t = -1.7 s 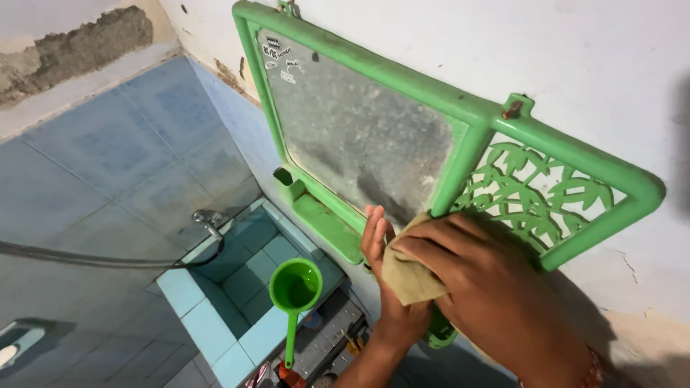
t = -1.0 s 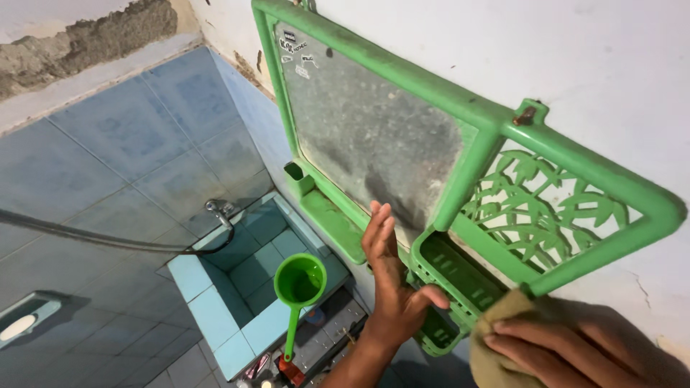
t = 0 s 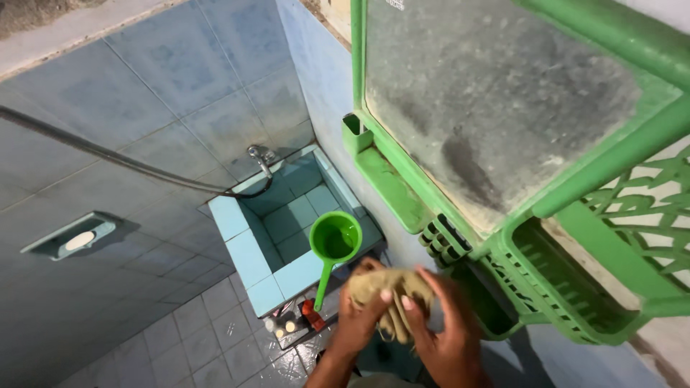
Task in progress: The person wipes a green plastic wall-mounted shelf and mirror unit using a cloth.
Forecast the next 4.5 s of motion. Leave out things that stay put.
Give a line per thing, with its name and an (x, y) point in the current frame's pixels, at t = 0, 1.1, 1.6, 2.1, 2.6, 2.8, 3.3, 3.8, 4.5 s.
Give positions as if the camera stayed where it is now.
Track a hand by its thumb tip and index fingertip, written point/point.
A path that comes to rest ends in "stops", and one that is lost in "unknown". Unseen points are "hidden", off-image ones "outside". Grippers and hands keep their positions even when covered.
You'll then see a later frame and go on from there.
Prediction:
tan cleaning cloth: (391, 294) (424, 219) (419, 204) (415, 202) (419, 215) (419, 204) (424, 214) (411, 193) (416, 199)
left hand: (389, 292)/(388, 276) (444, 245)/(451, 219) (422, 225)/(435, 205) (416, 221)/(438, 201) (437, 239)/(459, 227) (417, 222)/(446, 202) (445, 237)/(464, 223) (414, 213)/(428, 185) (418, 218)/(434, 196)
right hand: (410, 300)/(419, 272) (441, 268)/(448, 265) (442, 264)/(445, 261) (441, 263)/(444, 260) (439, 262)/(448, 259) (442, 263)/(445, 259) (438, 264)/(447, 260) (437, 257)/(441, 253) (442, 258)/(446, 256)

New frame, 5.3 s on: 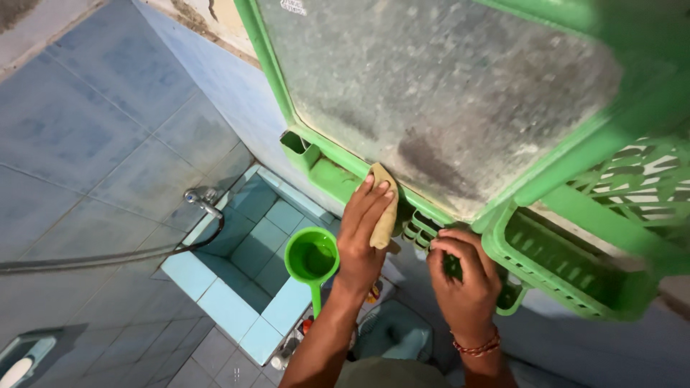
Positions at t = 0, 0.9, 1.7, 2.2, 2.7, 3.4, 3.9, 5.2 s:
tan cleaning cloth: (383, 206) (400, 221) (401, 220) (367, 206) (402, 219) (388, 209) (381, 207) (359, 199)
left hand: (389, 218)/(389, 193) (438, 244)/(450, 230) (404, 245)/(405, 207) (374, 226)/(375, 197) (400, 229)/(416, 211) (388, 216)/(397, 201) (387, 219)/(398, 203) (372, 217)/(387, 204)
right hand: (438, 244)/(441, 239) (476, 248)/(470, 253) (473, 253)/(462, 251) (470, 248)/(459, 247) (429, 230)/(425, 225) (424, 232)/(419, 227) (399, 222)/(393, 216) (391, 222)/(389, 219)

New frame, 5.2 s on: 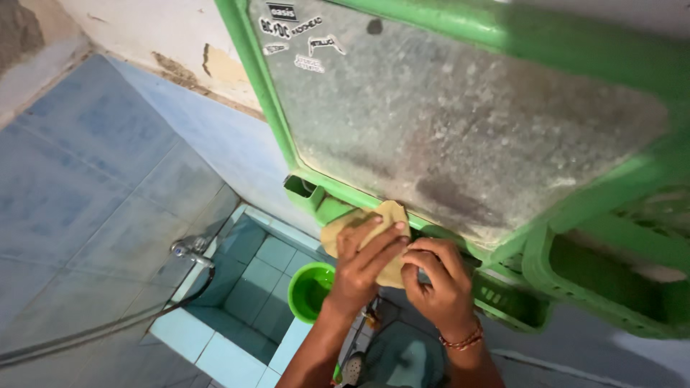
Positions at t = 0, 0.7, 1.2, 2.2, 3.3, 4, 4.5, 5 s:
tan cleaning cloth: (373, 237) (370, 230) (349, 221) (308, 206) (302, 197) (315, 203) (330, 216) (296, 196)
left hand: (388, 253)/(403, 239) (369, 240)/(380, 224) (364, 237)/(364, 217) (315, 213)/(300, 181) (306, 213)/(291, 171) (313, 221)/(310, 179) (338, 235)/(335, 198) (300, 216)/(290, 174)
right hand: (412, 257)/(410, 255) (410, 257)/(410, 256) (366, 236)/(362, 231) (369, 236)/(364, 234) (345, 219)/(340, 216) (352, 217)/(348, 220) stops

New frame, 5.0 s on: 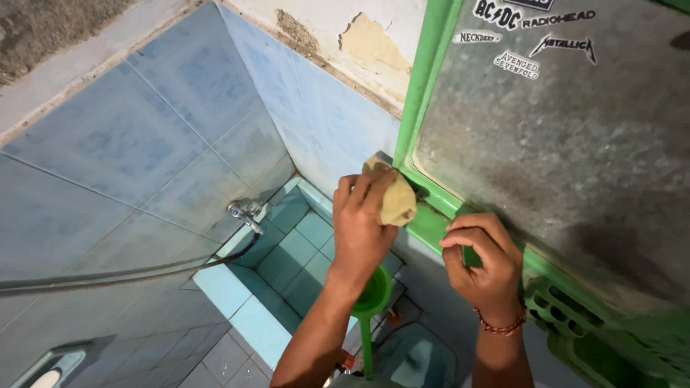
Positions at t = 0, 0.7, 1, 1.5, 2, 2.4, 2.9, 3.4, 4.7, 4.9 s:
tan cleaning cloth: (392, 195) (380, 191) (407, 193) (393, 206) (389, 202) (395, 229) (386, 230) (394, 231) (391, 218) (396, 221)
left hand: (388, 215)/(394, 171) (389, 212)/(380, 169) (411, 210)/(403, 167) (399, 227)/(397, 186) (386, 232)/(376, 184) (399, 253)/(394, 211) (398, 238)/(387, 212) (404, 242)/(397, 216) (410, 232)/(407, 206) (407, 237)/(397, 206)
right hand: (452, 234)/(449, 238) (451, 236)/(448, 238) (448, 237)/(447, 240) (445, 240)/(442, 241) (444, 240)/(440, 242) (441, 240)/(437, 241) (440, 236)/(436, 236) stops

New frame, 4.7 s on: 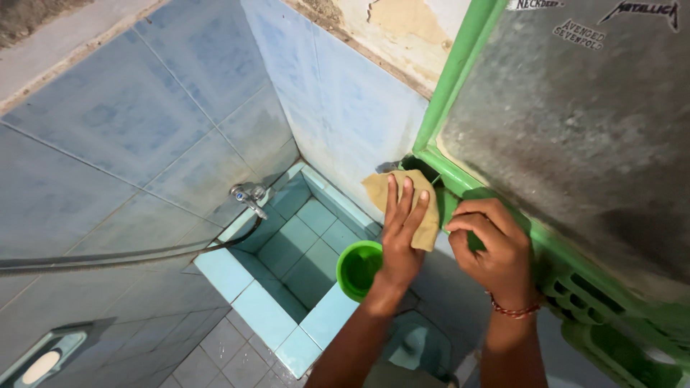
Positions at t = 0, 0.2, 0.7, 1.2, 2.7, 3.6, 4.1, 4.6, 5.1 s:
tan cleaning cloth: (408, 203) (411, 206) (411, 208) (410, 207) (414, 201) (400, 196) (408, 200) (419, 213) (442, 223)
left hand: (426, 218)/(427, 191) (420, 223)/(414, 191) (434, 217)/(429, 191) (423, 212)/(419, 185) (431, 215)/(410, 190) (413, 203)/(394, 185) (420, 207)/(403, 187) (433, 230)/(425, 202) (465, 243)/(463, 217)
right hand: (458, 221)/(455, 221) (458, 221)/(455, 221) (457, 223)/(455, 223) (457, 223)/(454, 225) (455, 224)/(453, 226) (454, 227)/(453, 228) (461, 222)/(458, 222) (492, 219)/(491, 229) (513, 285)/(510, 295)

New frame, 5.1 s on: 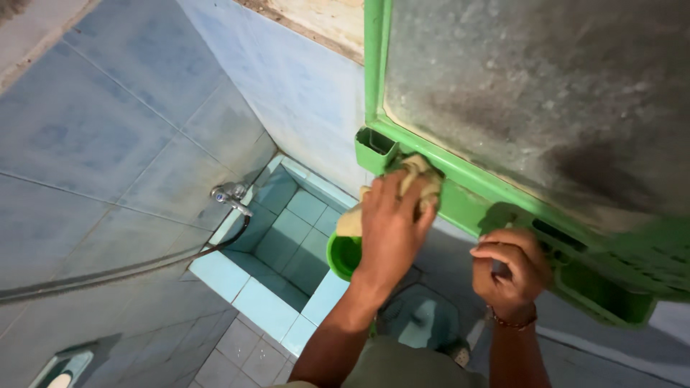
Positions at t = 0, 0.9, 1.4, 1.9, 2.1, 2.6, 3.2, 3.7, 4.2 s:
tan cleaning cloth: (405, 188) (458, 235) (415, 188) (404, 180) (368, 127) outside (369, 50) (367, 37) outside
left hand: (431, 204)/(423, 178) (494, 262)/(500, 229) (429, 201)/(419, 174) (414, 192)/(402, 164) (378, 142)/(357, 107) (412, 3)/outside (397, 68)/(364, 30) (403, 52)/(376, 13) (416, 1)/outside
right hand: (485, 238)/(482, 247) (499, 258)/(501, 268) (494, 252)/(497, 260) (478, 230)/(475, 231) (461, 196)/(460, 187) (447, 97)/(460, 64) (433, 99)/(433, 86) (438, 96)/(434, 85) (435, 103)/(434, 93)

